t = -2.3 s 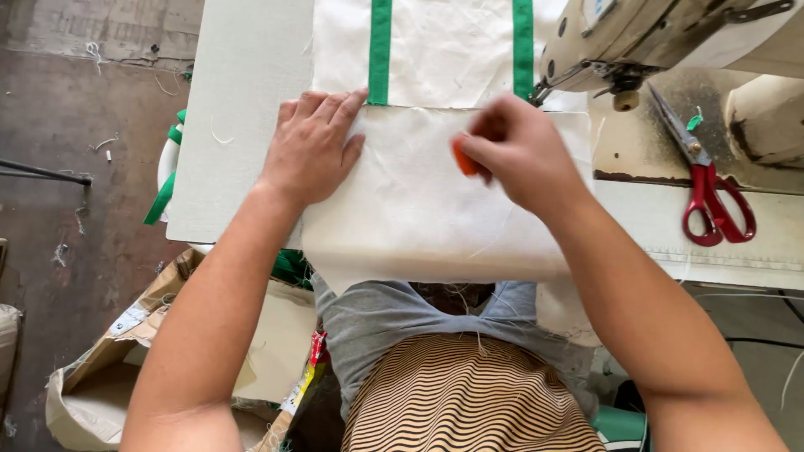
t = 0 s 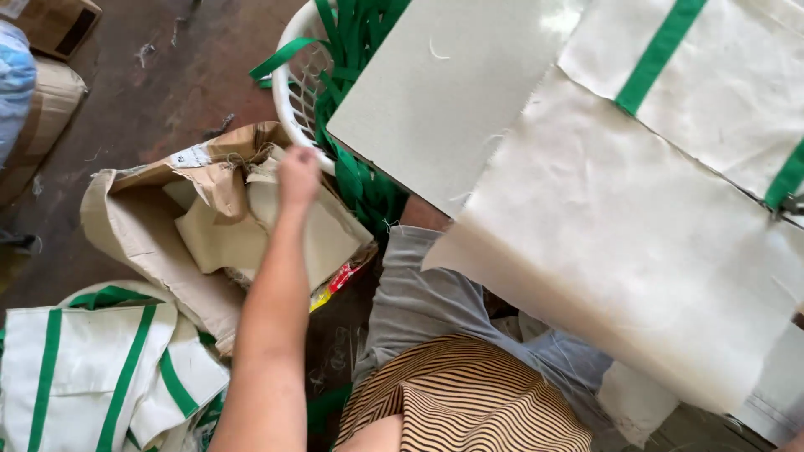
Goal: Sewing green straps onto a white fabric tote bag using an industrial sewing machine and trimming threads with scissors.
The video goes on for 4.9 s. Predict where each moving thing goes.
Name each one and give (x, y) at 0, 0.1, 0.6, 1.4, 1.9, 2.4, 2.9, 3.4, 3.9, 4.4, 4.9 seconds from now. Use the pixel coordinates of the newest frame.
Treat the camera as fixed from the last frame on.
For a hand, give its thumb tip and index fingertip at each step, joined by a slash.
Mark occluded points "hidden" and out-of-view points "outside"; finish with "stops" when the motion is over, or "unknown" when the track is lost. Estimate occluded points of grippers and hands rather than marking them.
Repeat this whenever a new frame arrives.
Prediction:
long green strap: hidden hidden hidden outside outside (658, 376) (686, 352) (715, 348) (706, 343) (700, 340) (697, 338)
white tote bag fabric with green trim: (653, 182) (653, 182) (653, 182) (653, 182) (653, 182) (653, 182) (669, 168) (689, 166) (680, 165) stops
left hand: (319, 147)/(315, 150) (341, 149)/(340, 154) (314, 139)/(317, 141) outside outside (765, 227)/(771, 218) (740, 238)/(744, 229) (745, 270)/(775, 242) (740, 275)/(773, 242) (734, 278)/(773, 242) (737, 279)/(772, 236)
right hand: (784, 376)/(771, 371) (796, 382)/(782, 377) outside outside outside (745, 359)/(743, 351) (732, 327)/(730, 306) (746, 324)/(740, 307) (737, 295)/(798, 274) (731, 294)/(794, 273) (733, 290)/(793, 269)

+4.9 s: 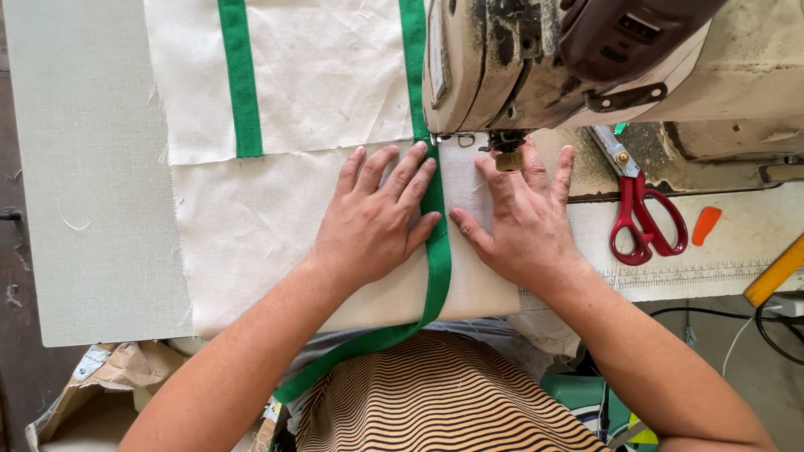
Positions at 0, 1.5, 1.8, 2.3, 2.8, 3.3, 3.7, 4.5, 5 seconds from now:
long green strap: (437, 282) (429, 295) (424, 304) (428, 324) (478, 392) (464, 346) (468, 338) (471, 338) (443, 327)
white tote bag fabric with green trim: (320, 157) (333, 169) (329, 170) (341, 172) (344, 224) (343, 226) (340, 211) (345, 204) (352, 207)
left hand: (437, 211)/(434, 161) (438, 213)/(430, 162) (444, 227)/(433, 175) (421, 403)/(402, 414) outside (434, 264)/(429, 268) (416, 229)/(415, 238) (415, 232)/(415, 233) (422, 247)/(416, 229)
right hand: (454, 214)/(481, 165) (743, 189)/(775, 172) (510, 223)/(506, 209) (474, 213)/(471, 215) (476, 312)/(471, 287) (470, 317)/(451, 305) (470, 316)/(452, 309) (478, 304)/(466, 295) (641, 245)/(654, 223)

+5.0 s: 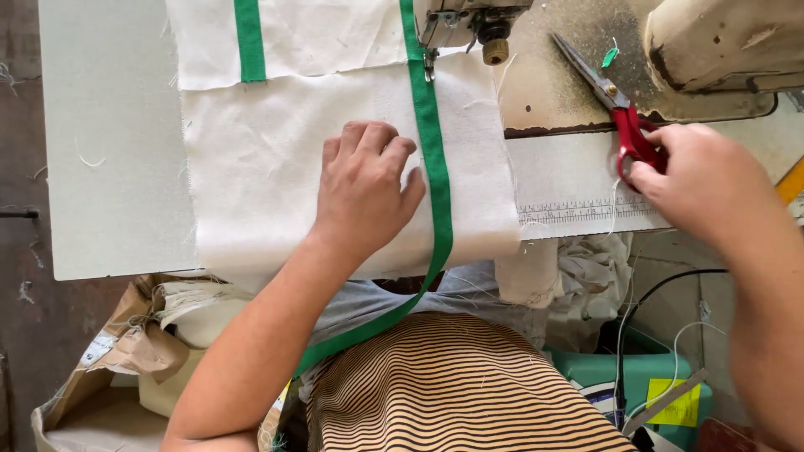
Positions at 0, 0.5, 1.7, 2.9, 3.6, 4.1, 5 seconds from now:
red-handled scissors: (624, 114) (517, 252) (508, 274) (509, 270) (511, 287) (622, 134) (621, 134)
long green strap: (441, 245) (441, 245) (441, 245) (441, 245) (441, 245) (429, 266) (448, 262)
left hand: (416, 167)/(410, 151) (417, 161)/(415, 153) (410, 178)/(415, 183) (395, 203)/(392, 200) (226, 289)/(237, 286) (433, 324)/(409, 316) (430, 134)/(418, 98)
right hand: (631, 165)/(644, 149) (529, 289)/(547, 306) (533, 305)/(537, 330) (537, 299)/(535, 331) (532, 320)/(526, 333) (615, 189)/(644, 185) (451, 247)/(435, 233)

